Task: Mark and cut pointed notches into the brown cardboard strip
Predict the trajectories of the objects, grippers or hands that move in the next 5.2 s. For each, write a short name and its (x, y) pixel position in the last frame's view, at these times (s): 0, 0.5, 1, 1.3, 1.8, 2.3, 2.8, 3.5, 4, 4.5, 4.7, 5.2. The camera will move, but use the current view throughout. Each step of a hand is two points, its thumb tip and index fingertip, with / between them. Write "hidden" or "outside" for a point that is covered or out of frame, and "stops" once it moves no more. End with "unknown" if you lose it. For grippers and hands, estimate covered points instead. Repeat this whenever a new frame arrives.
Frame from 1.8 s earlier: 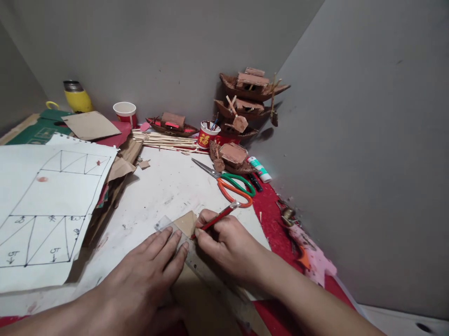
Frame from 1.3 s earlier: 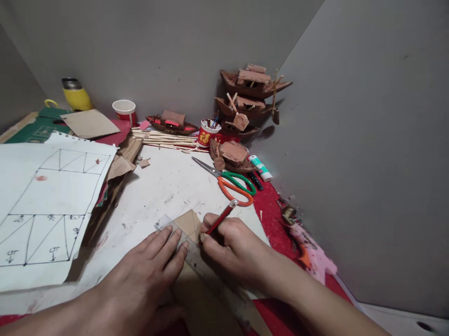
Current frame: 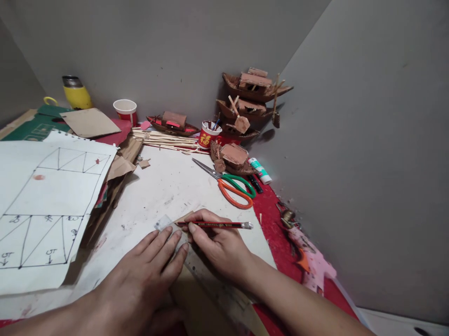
red pencil: (214, 225) (212, 222) (218, 234) (219, 241) (288, 243) (239, 267) (246, 264) (256, 253) (248, 257) (246, 258) stops
clear plastic ruler: (199, 268) (199, 269) (198, 269) (197, 269) (199, 273) (187, 269) (178, 279) (163, 220) (162, 231) (161, 226) (164, 233) (170, 243)
left hand: (171, 306)/(191, 251) (172, 303)/(191, 249) (172, 304)/(191, 250) (175, 304)/(190, 250) (174, 306)/(188, 256) (165, 279)/(176, 249) (157, 306)/(167, 298) (153, 233)/(150, 244) (161, 242)/(146, 252) (168, 237)/(148, 250) (174, 249)/(151, 258) (182, 264)/(159, 273)
right hand: (191, 225)/(181, 227) (192, 224)/(185, 232) (203, 242)/(209, 254) (205, 248)/(216, 260) (232, 232)/(219, 232) (218, 248)/(212, 235) (224, 245)/(219, 231) (231, 233)/(227, 219) (225, 240)/(221, 224) (224, 242)/(218, 227) stops

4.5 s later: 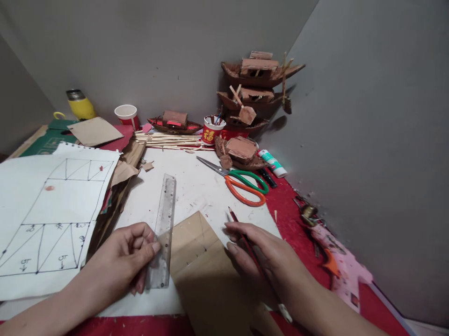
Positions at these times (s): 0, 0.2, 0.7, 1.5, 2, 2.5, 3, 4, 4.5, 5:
red pencil: (257, 261) (256, 261) (255, 262) (253, 265) (241, 244) (242, 264) (242, 270) (246, 277) (245, 275) (243, 274)
clear plastic ruler: (164, 230) (167, 237) (174, 248) (180, 247) (177, 244) (177, 246) (178, 249) (174, 254) (174, 255) (173, 258)
left hand: (170, 242)/(153, 254) (177, 254)/(156, 263) (185, 270)/(165, 278) (173, 265)/(174, 257) (174, 279)/(181, 229) (175, 286)/(176, 234) (176, 292)/(181, 237) (167, 280)/(184, 243) stops
right hand: (233, 245)/(225, 228) (233, 244)/(225, 229) (232, 245)/(225, 230) (232, 247)/(223, 232) (233, 247)/(225, 230) (226, 267)/(215, 245) stops

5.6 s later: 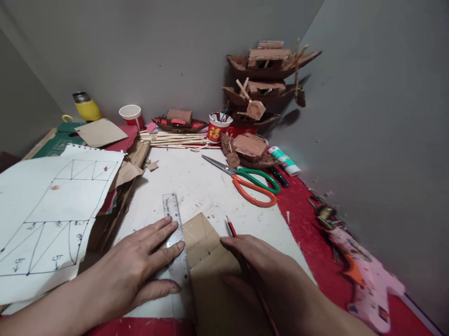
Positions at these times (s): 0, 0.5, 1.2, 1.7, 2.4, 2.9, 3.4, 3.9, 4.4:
red pencil: (253, 278) (286, 277) (232, 245) (229, 245) (226, 242) (229, 242) (231, 244) (232, 250) (232, 253)
right hand: (229, 272)/(219, 249) (245, 248)/(233, 233) (198, 232)/(191, 234) (196, 233)/(193, 238) (196, 233)/(194, 238) (196, 236)/(200, 243) (198, 245)/(203, 251) (199, 255)/(203, 259) (204, 260)/(205, 264)

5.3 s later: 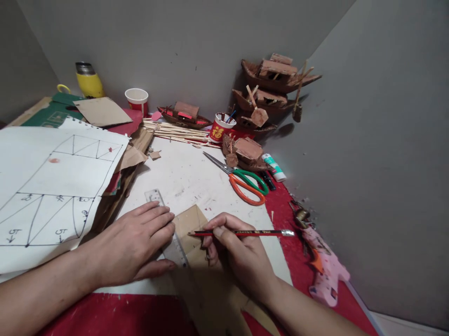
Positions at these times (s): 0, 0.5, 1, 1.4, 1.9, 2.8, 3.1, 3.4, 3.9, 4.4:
red pencil: (241, 233) (232, 231) (225, 229) (223, 230) (225, 230) (244, 231) (243, 237) (251, 237) (245, 240) (293, 272)
clear plastic ruler: (174, 250) (172, 250) (172, 249) (171, 250) (171, 250) (166, 254) (171, 249) (176, 245) (180, 251) (190, 246)
left hand: (174, 262)/(177, 231) (174, 257)/(173, 243) (172, 257)/(170, 246) (172, 257)/(169, 247) (172, 258)/(170, 249) (160, 258)/(165, 249) unknown
right hand: (210, 225)/(206, 232) (203, 222)/(193, 224) (197, 221)/(189, 222) (195, 222)/(187, 224) (196, 223)/(188, 225) (215, 212)/(201, 212) (211, 217)/(202, 214) (216, 216)/(208, 212) (209, 228)/(203, 216) (231, 243)/(228, 244)

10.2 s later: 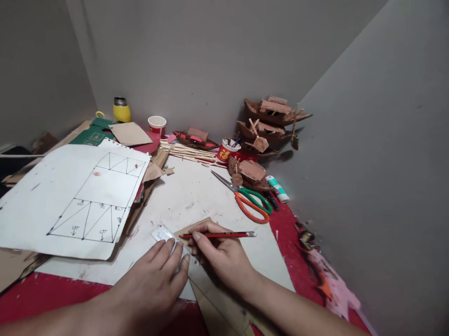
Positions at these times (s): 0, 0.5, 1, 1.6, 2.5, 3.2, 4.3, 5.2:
red pencil: (217, 235) (212, 233) (211, 232) (228, 243) (269, 265) (255, 284) (262, 294) (275, 294)
clear plastic ruler: (194, 270) (195, 269) (195, 269) (196, 271) (193, 272) (195, 298) (169, 217) (169, 217)
brown cardboard strip with pointed notches: (219, 295) (219, 295) (219, 295) (219, 295) (219, 295) (219, 295) (219, 295) (189, 296)
left hand: (189, 297)/(189, 260) (187, 294)/(189, 259) (188, 293)/(188, 260) (189, 291)/(188, 259) (189, 296)/(188, 265) (154, 303)/(164, 285) (175, 246)/(173, 239) (213, 295)/(205, 256)
right hand: (193, 233)/(189, 237) (190, 231)/(184, 236) (190, 232)/(187, 242) (202, 245)/(206, 260) (229, 254)/(221, 261) (238, 263)/(233, 245) (245, 279)/(232, 268) (260, 280)/(245, 253)

